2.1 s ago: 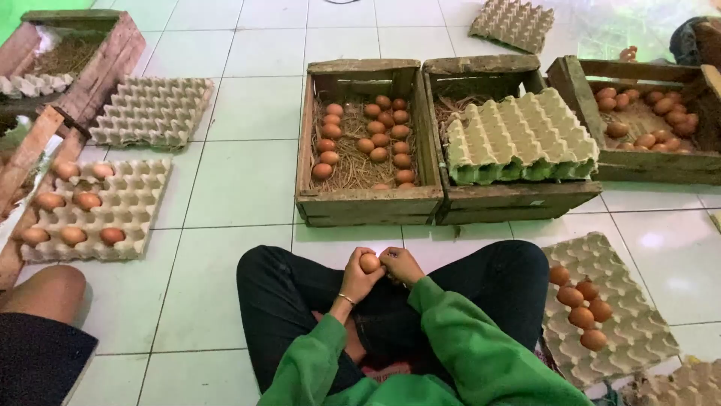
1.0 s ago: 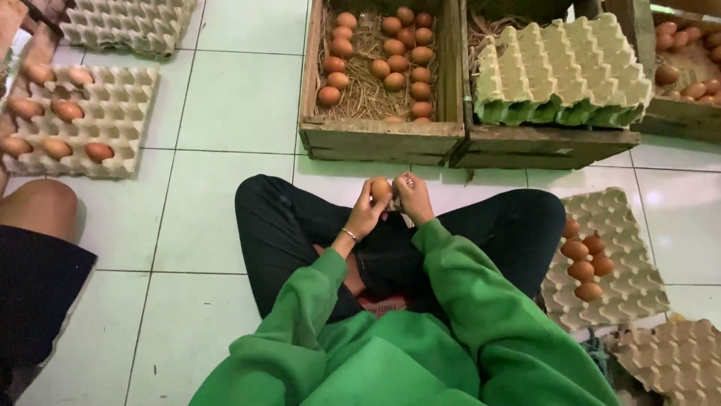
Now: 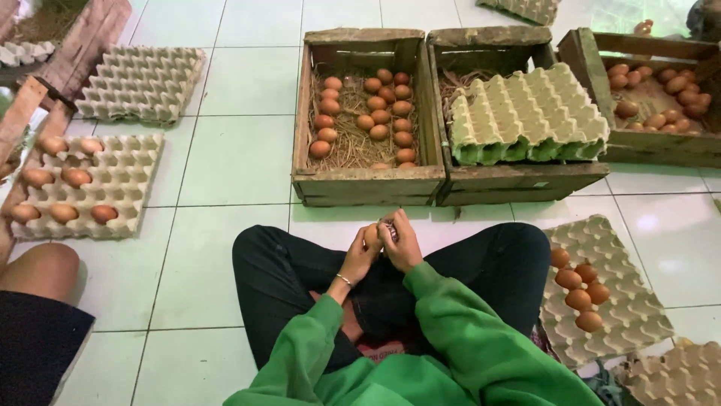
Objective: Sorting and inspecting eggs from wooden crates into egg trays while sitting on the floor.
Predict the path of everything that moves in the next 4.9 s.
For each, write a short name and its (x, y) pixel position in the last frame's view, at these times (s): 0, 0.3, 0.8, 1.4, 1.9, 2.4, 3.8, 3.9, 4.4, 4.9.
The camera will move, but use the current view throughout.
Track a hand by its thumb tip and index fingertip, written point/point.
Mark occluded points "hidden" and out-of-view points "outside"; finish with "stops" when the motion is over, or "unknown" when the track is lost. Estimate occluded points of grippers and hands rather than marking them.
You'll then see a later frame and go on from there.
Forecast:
left hand: (384, 241)/(378, 227) (368, 228)/(376, 227) (376, 233)/(374, 229) (375, 235)/(376, 227) (376, 237)/(379, 228) (381, 240)/(376, 229) (395, 247)/(378, 231) (397, 249)/(379, 229) (390, 240)/(373, 225) (396, 248)/(376, 229)
right hand: (379, 225)/(380, 224) (374, 232)/(378, 227) (380, 228)/(386, 225) (381, 224)/(383, 225) (388, 224)/(388, 228) (382, 225)/(385, 231) (387, 222)/(386, 235) (384, 226)/(382, 239) (383, 223)/(378, 243) (392, 228)/(386, 234)

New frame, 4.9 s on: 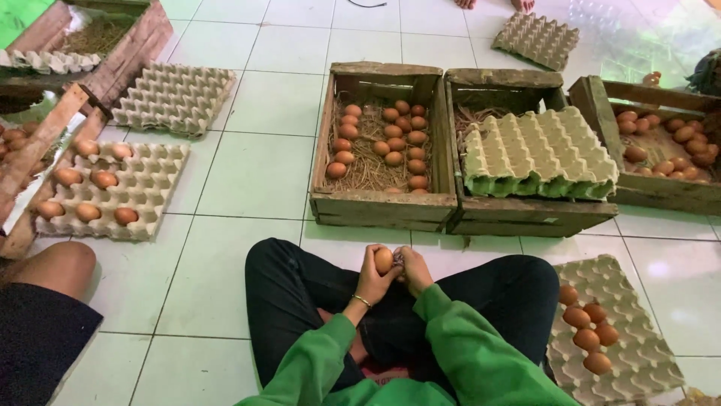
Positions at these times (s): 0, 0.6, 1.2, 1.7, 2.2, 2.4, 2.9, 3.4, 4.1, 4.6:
left hand: (404, 270)/(385, 250) (396, 258)/(384, 249) (382, 253)/(386, 248) (384, 254)/(383, 250) (382, 254)/(382, 249) (383, 254)/(383, 248) (388, 257)/(383, 248) (379, 255)/(380, 251) stops

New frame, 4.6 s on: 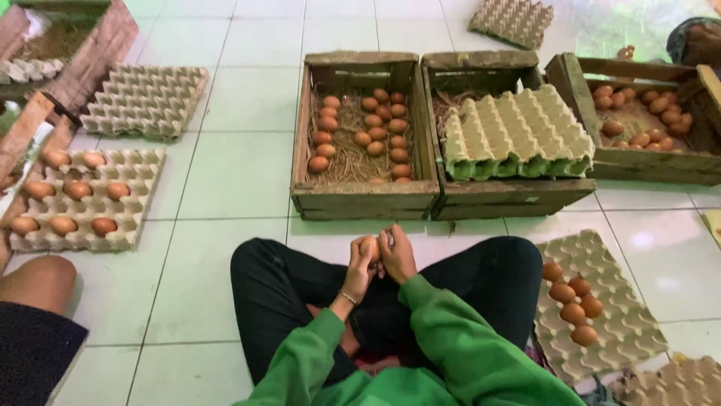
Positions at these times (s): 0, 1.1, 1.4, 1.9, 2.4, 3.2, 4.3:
brown egg: (370, 248) (364, 246) (365, 244) (371, 248) (374, 249) (574, 243) (669, 287)
small patterned cloth: (389, 239) (380, 247) (382, 245) (391, 242) (390, 268) (597, 260) (689, 294)
left hand: (368, 244)/(369, 239) (366, 245)/(364, 236) (362, 241)/(363, 234) (381, 254)/(367, 237) (390, 260)/(371, 235) (516, 272)/(502, 238) (488, 284)/(472, 264)
right hand: (380, 235)/(383, 236) (371, 245)/(377, 243) (372, 242)/(376, 237) (381, 232)/(381, 231) (390, 245)/(384, 243) (571, 259)/(577, 236) (665, 301)/(672, 279)

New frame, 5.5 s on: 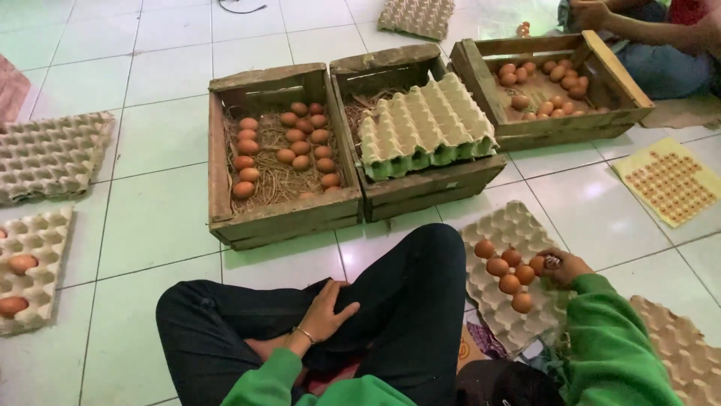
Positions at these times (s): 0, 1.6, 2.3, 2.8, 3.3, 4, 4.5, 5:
brown egg: (539, 264) (527, 290) stops
brown egg: (243, 189) hidden (245, 198) (311, 290) (329, 301) (315, 289) (322, 299) (319, 294)
small patterned cloth: (552, 262) (256, 298) (292, 296) (303, 280) (319, 291) (306, 284) (307, 288) (312, 291)
left hand: (355, 306)/(348, 286) (215, 180)/(211, 180) (206, 196)/(226, 192) (283, 283)/(294, 290) (313, 302)/(318, 292) (300, 301)/(302, 291) (292, 299)/(301, 288) (287, 286)/(294, 295)
right hand: (543, 273)/(539, 256) (242, 318)/(251, 308) (271, 275)/(278, 287) (301, 285)/(302, 267) (306, 289)/(309, 289) (301, 289)/(301, 287) (303, 291)/(301, 293) (305, 294)/(310, 280)

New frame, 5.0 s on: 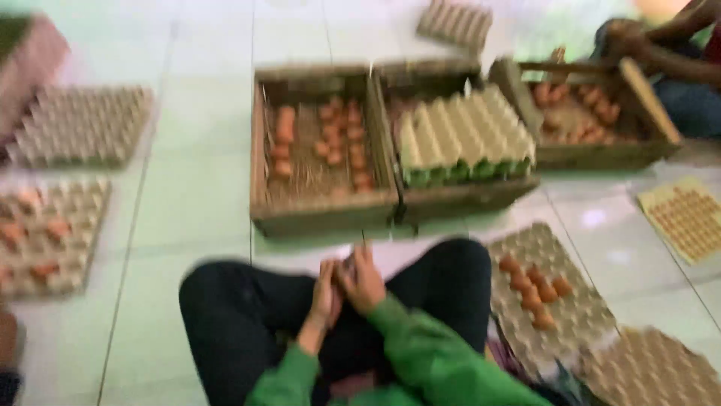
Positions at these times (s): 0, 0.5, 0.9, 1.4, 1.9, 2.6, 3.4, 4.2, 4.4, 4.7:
brown egg: (339, 276) (336, 282) (339, 282) (336, 275) (337, 276) (340, 277) (337, 263) stops
left hand: (329, 256)/(335, 265) (327, 263)/(331, 267) (336, 269)/(337, 267) (334, 265)/(335, 261) (328, 260)/(331, 261) (330, 263)/(337, 265) (336, 263)/(336, 259) (336, 264)/(337, 251) stops

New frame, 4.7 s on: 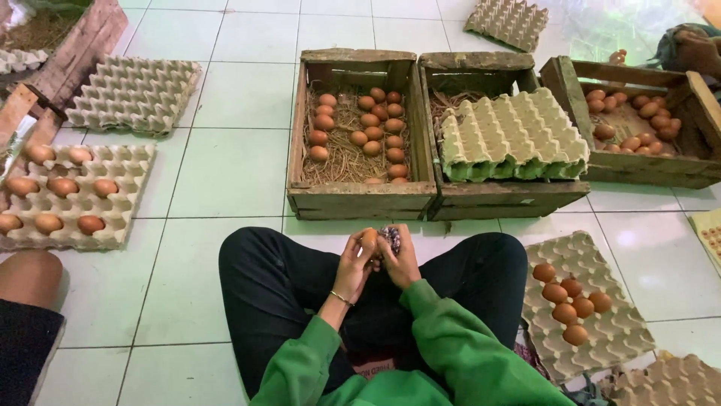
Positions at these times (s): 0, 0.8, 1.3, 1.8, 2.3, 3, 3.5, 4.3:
brown egg: (370, 240) (374, 241) (380, 245) (383, 252) (380, 248) stops
left hand: (372, 242)/(369, 229) (387, 255)/(374, 228) (392, 258)/(384, 231) (395, 265)/(390, 237) (390, 260)/(384, 236) stops
right hand: (373, 245)/(378, 235) (383, 238)/(385, 238) (388, 231)/(383, 236) (389, 234)/(380, 237) (396, 227)/(391, 236) (392, 231)/(388, 238) stops

